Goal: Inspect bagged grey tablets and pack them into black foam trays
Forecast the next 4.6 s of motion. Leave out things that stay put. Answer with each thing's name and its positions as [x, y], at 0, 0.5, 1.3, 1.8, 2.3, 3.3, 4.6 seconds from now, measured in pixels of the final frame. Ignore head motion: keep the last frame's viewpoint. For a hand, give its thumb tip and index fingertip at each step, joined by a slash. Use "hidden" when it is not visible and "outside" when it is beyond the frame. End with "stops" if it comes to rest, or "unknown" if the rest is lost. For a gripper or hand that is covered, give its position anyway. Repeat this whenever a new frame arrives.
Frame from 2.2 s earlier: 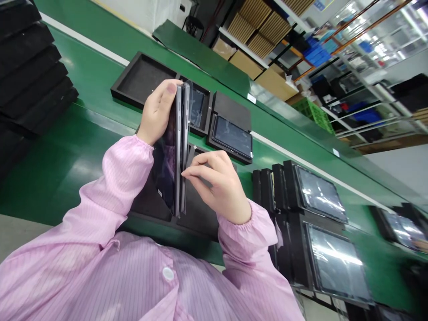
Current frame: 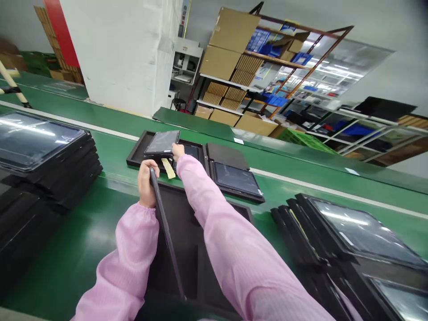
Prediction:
bagged grey tablet: [162, 143] [153, 149] stops
bagged grey tablet: [167, 232] [169, 232] [168, 229] [174, 223] [177, 220] [190, 227] [213, 245]
yellow sticker sheet: [169, 168] [169, 168] [172, 160] [174, 181] [173, 174] [173, 168] [173, 168]
left hand: [146, 165]/[156, 167] [147, 166]/[156, 168] [147, 166]/[157, 168] [157, 167]/[171, 169] [172, 173]/[184, 167] [185, 180]/[197, 174] [200, 179]/[201, 193]
right hand: [167, 140]/[169, 139] [160, 150]/[162, 150] [170, 161]/[172, 162] [177, 176]/[178, 177] [179, 211]/[183, 208] [191, 193]/[199, 199] [195, 304]/[232, 313]

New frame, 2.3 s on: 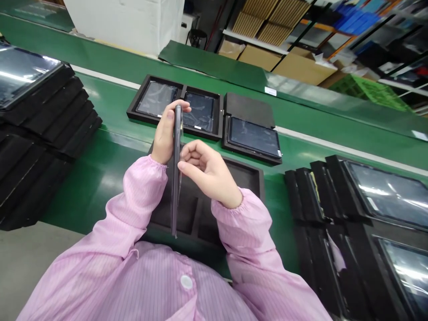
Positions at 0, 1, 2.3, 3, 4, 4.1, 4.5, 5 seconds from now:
bagged grey tablet: [176, 171] [189, 178] [211, 195] [212, 210] [225, 209] [231, 209] [216, 209] [203, 167]
left hand: [169, 114]/[188, 110] [186, 122]/[204, 118] [205, 116]/[207, 143] [225, 144]/[210, 161] [239, 154]/[222, 166] [247, 156]/[225, 166] unknown
right hand: [177, 161]/[183, 159] [192, 139]/[202, 148] [185, 241]/[221, 253] [210, 246]/[219, 256] [241, 246]/[228, 247] [256, 250]/[239, 243] [218, 215]/[201, 224] [213, 201]/[208, 190]

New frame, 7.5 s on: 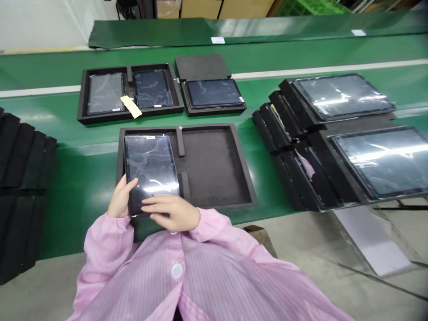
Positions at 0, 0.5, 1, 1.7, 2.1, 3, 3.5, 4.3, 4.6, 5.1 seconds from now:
bagged grey tablet: [151, 171] [164, 170] [172, 159] [165, 168] [167, 173] [167, 173] [166, 169] [225, 142] [324, 134] [234, 159]
deep black foam tray: [184, 168] [184, 168] [184, 168] [196, 162] [197, 164] [197, 164] [197, 164] [191, 171] [131, 130] [126, 71]
left hand: [140, 177]/[139, 170] [138, 184]/[141, 174] [116, 189]/[111, 180] [150, 183]/[142, 170] [152, 183]/[146, 172] [152, 183]/[148, 173] [144, 180]/[131, 173] [128, 189]/[123, 178] [63, 168]/[59, 159] [69, 72]/[66, 75]
right hand: [152, 214]/[141, 212] [189, 150]/[183, 132] [202, 168]/[202, 166] [179, 186]/[176, 196] [234, 95]/[238, 94] [238, 86]/[243, 84] [178, 166]/[186, 164] [242, 142]/[243, 138] [330, 149]/[330, 146] [249, 154]/[246, 153]

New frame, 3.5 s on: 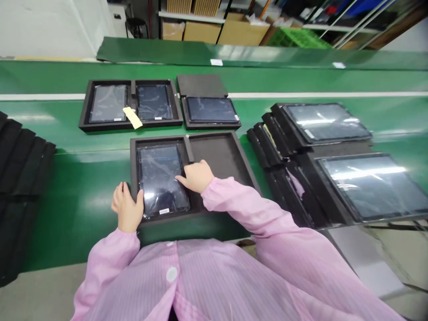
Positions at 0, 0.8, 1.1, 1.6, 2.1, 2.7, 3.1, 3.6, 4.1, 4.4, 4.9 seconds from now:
bagged grey tablet: [163, 180] [220, 160] [306, 162] [228, 175] [206, 174] [204, 168] [201, 166] [207, 166] [242, 163] [234, 156] [244, 160]
yellow sticker sheet: [132, 118] [132, 118] [132, 118] [132, 118] [132, 118] [135, 119] [110, 55] [136, 107] stops
deep black foam tray: [193, 177] [186, 185] [132, 143] [131, 86] [132, 90] [134, 96] stops
flat black foam tray: [207, 98] [207, 98] [207, 98] [207, 98] [207, 98] [207, 98] [207, 98] [207, 98] [211, 96] [217, 93] [228, 88]
bagged grey tablet: [211, 110] [211, 110] [211, 110] [211, 110] [211, 110] [211, 110] [211, 110] [211, 110] [228, 103] [240, 100] [310, 100]
left hand: [139, 191]/[127, 182] [123, 199]/[118, 187] [60, 176]/[56, 166] [76, 83]/[73, 85] unknown
right hand: [174, 178]/[182, 177] [235, 162]/[236, 158] [312, 175]/[313, 171] [242, 172]/[239, 170] [212, 164]/[208, 164] [212, 162]/[207, 162] [212, 161]/[207, 160] [220, 162]/[214, 161] [252, 162]/[239, 165] [244, 160]/[235, 162] [253, 162]/[244, 165]

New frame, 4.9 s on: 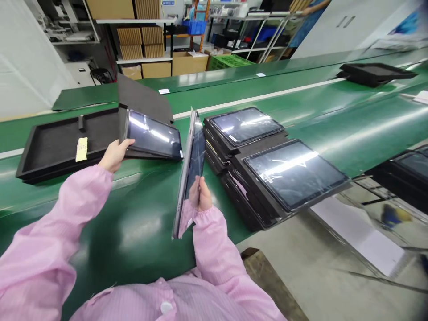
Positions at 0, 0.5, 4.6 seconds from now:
bagged grey tablet: [190, 174] [175, 172] [282, 158]
flat black foam tray: [147, 120] [123, 211] [252, 135]
bagged grey tablet: [153, 135] [82, 260] [229, 115]
left hand: [134, 140]/[132, 142] [60, 225]/[63, 220] [32, 268]/[26, 251]
right hand: [196, 174]/[192, 178] [183, 172]/[184, 167] [322, 188]/[361, 176]

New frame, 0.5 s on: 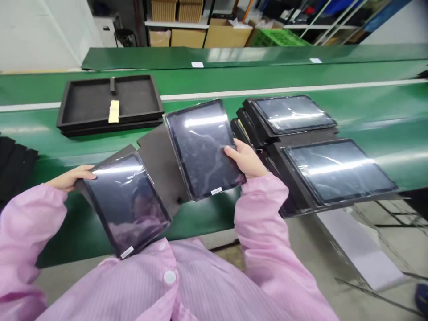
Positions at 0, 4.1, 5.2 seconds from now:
bagged grey tablet: [204, 149] [344, 147] [343, 178]
flat black foam tray: [155, 174] [313, 119] [296, 145]
bagged grey tablet: [127, 203] [291, 91] [289, 107]
stack of foam trays with tablets: [304, 152] [304, 152] [268, 164]
left hand: [97, 176]/[98, 173] [80, 203]/[78, 188] [245, 87]/[246, 94]
right hand: [219, 148]/[216, 145] [390, 182]/outside unknown

